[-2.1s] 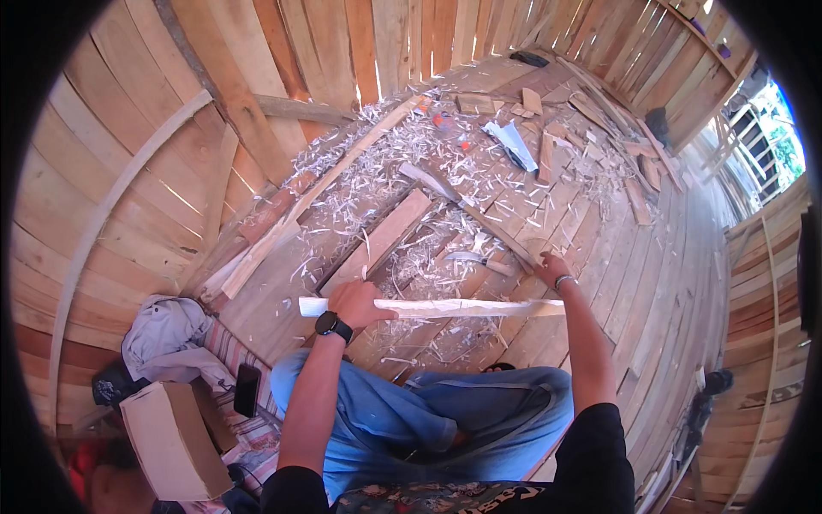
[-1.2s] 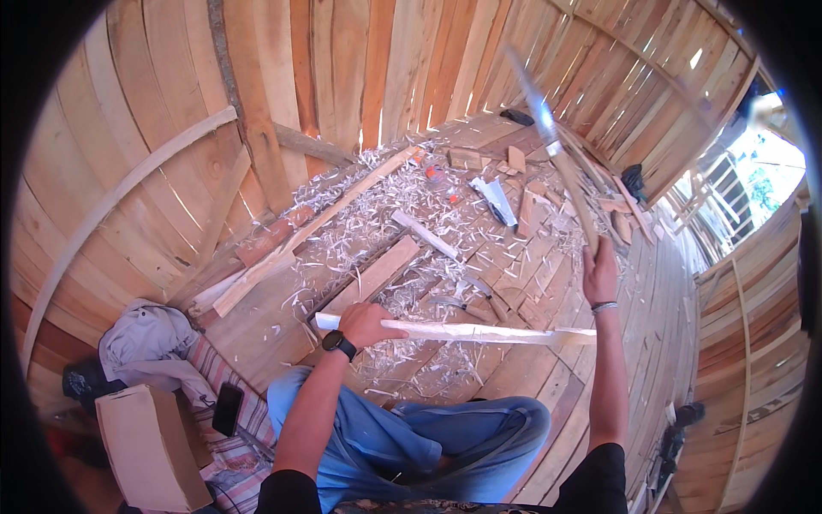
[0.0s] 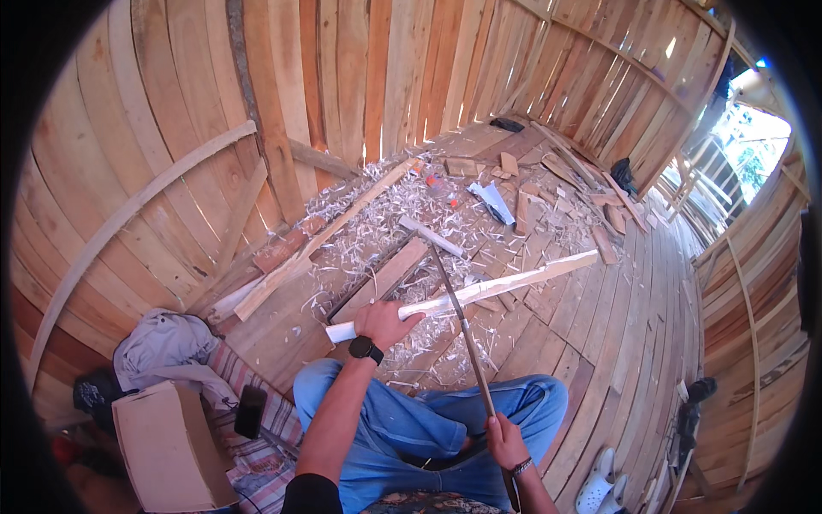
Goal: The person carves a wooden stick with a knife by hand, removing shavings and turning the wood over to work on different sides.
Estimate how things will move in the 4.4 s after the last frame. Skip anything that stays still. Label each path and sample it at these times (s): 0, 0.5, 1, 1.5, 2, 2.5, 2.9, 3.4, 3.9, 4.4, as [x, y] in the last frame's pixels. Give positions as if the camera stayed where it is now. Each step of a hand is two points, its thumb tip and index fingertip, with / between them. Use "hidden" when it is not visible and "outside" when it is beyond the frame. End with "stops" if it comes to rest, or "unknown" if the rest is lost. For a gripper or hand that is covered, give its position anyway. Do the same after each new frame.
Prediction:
pale carved wooden stick: [465, 296] [466, 301] [458, 303] [460, 308] [442, 314] [410, 291] [426, 297] [527, 358] [568, 406] [554, 364]
hand saw with long wooden handle: [471, 350] [486, 344] [482, 336] [484, 339] [469, 346] [421, 316] [459, 331] [575, 399] [584, 440] [576, 422]
left hand: [424, 317]/[398, 316] [432, 319]/[405, 319] [428, 319]/[404, 320] [431, 320]/[406, 320] [420, 323]/[395, 321] [379, 304]/[360, 301] [405, 310]/[384, 309] [478, 379]/[453, 378] [533, 404]/[520, 393] [524, 379]/[499, 373]
right hand: [493, 418]/[488, 429] [504, 409]/[487, 419] [493, 414]/[497, 414] [497, 418]/[503, 414] [483, 417]/[487, 412] [441, 375]/[446, 373] [474, 402]/[473, 400] [545, 465]/[542, 456] [556, 484]/[556, 482] [553, 463]/[550, 459]

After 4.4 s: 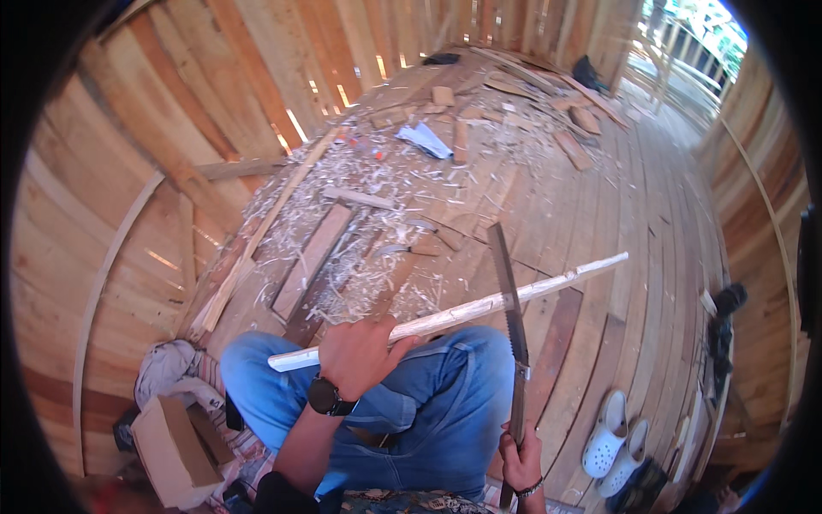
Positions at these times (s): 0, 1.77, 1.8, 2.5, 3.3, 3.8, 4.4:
pale carved wooden stick: [460, 314] [274, 335] [274, 336] [284, 331] [285, 330] [296, 328] [302, 332]
hand saw with long wooden handle: [520, 382] [349, 373] [349, 374] [349, 366] [415, 345] [363, 367] [361, 370]
left hand: [413, 339]/[385, 335] [259, 357]/[248, 349] [259, 357]/[248, 349] [262, 355]/[253, 340] [206, 390]/[190, 370] [239, 377]/[230, 359] [294, 342]/[292, 339]
right hand: [506, 432]/[506, 426] [370, 411]/[371, 392] [370, 412]/[370, 393] [358, 390]/[361, 382] [415, 372]/[417, 370] [376, 394]/[376, 375] [375, 396]/[373, 382]

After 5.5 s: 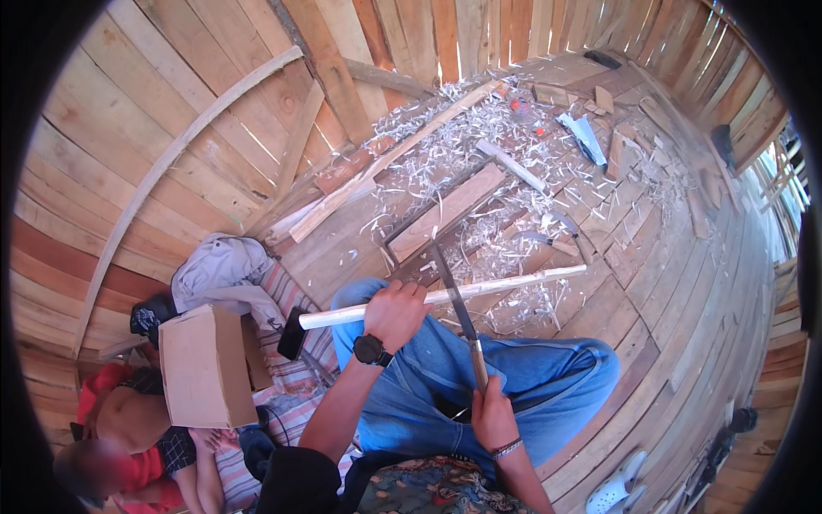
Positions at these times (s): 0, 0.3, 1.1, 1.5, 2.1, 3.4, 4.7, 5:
pale carved wooden stick: [444, 296] [447, 297] [450, 299] [448, 295] [451, 302] [474, 291] [466, 289] [466, 289]
hand saw with long wooden handle: [479, 364] [474, 359] [478, 346] [474, 342] [475, 336] [484, 341] [485, 347] [485, 351]
left hand: [428, 308]/[418, 300] [427, 309]/[417, 302] [433, 312]/[423, 303] [432, 309]/[422, 301] [430, 313]/[416, 300] [393, 315]/[360, 309] stops
right hand: [476, 390]/[486, 383] [472, 388]/[482, 379] [471, 354]/[481, 352] [485, 423]/[489, 415] [484, 415]/[492, 407] [496, 424]/[503, 417] [498, 431]/[503, 421] [497, 435]/[502, 425]

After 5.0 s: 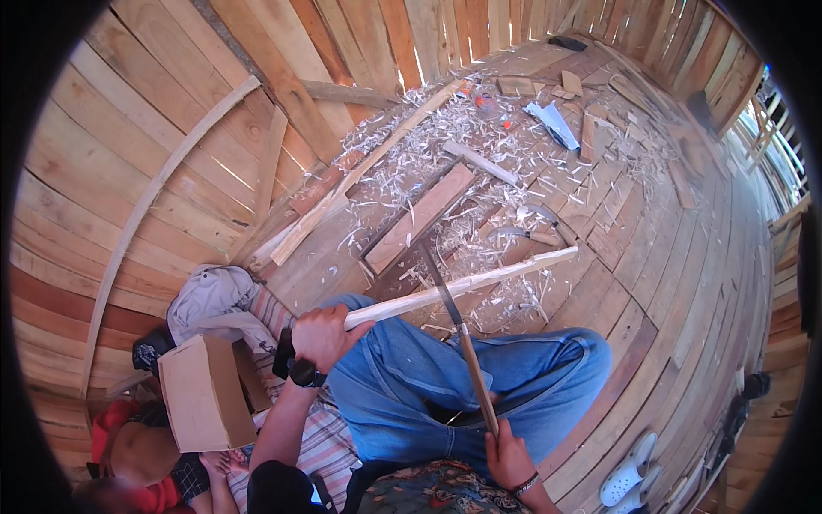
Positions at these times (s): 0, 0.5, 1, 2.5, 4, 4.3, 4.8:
hand saw with long wooden handle: [469, 352] [464, 337] [476, 355] [465, 329] [473, 338] [476, 340] [457, 318]
right hand: [489, 435]/[494, 425] [483, 419]/[488, 411] [495, 440]/[499, 430] [488, 404]/[491, 396] [492, 423]/[497, 412] [498, 429]/[504, 412] [478, 396]/[485, 378]

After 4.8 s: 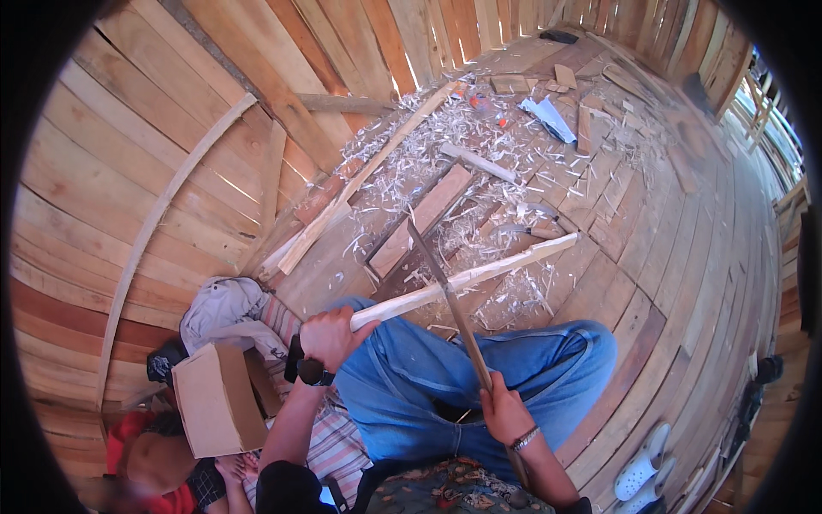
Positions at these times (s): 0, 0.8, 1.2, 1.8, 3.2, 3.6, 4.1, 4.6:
hand saw with long wooden handle: [460, 316] [476, 321] [465, 319] [471, 326] [475, 314] [468, 318] [481, 324] [484, 328]
left hand: [376, 324]/[346, 325] [377, 323]/[345, 325] [380, 323]/[348, 325] [378, 323]/[346, 324] [377, 323]/[345, 324] [378, 323]/[346, 324] [396, 312]/[377, 308] [436, 286]/[425, 301]
right hand: [484, 393]/[490, 375] [503, 411]/[512, 394] [491, 401]/[499, 387] [498, 405]/[504, 392] [502, 401]/[511, 388] [495, 391]/[502, 381] [504, 401]/[511, 390] [505, 408]/[511, 394]

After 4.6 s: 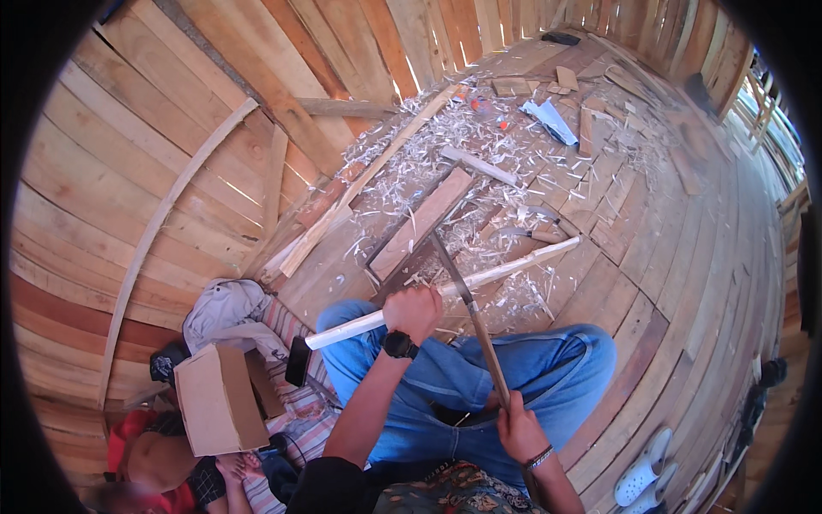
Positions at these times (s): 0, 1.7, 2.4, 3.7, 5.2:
hand saw with long wooden handle: [482, 330] [473, 352] [470, 349] [482, 370] [483, 375]
left hand: [434, 289]/[423, 304] [433, 289]/[422, 306] [438, 297]/[426, 311] [431, 309]/[417, 302] [431, 309]/[420, 300]
right hand: [502, 411]/[509, 397] [496, 430]/[503, 415] [492, 425]/[500, 409] [484, 401]/[493, 391] [487, 406]/[493, 391]

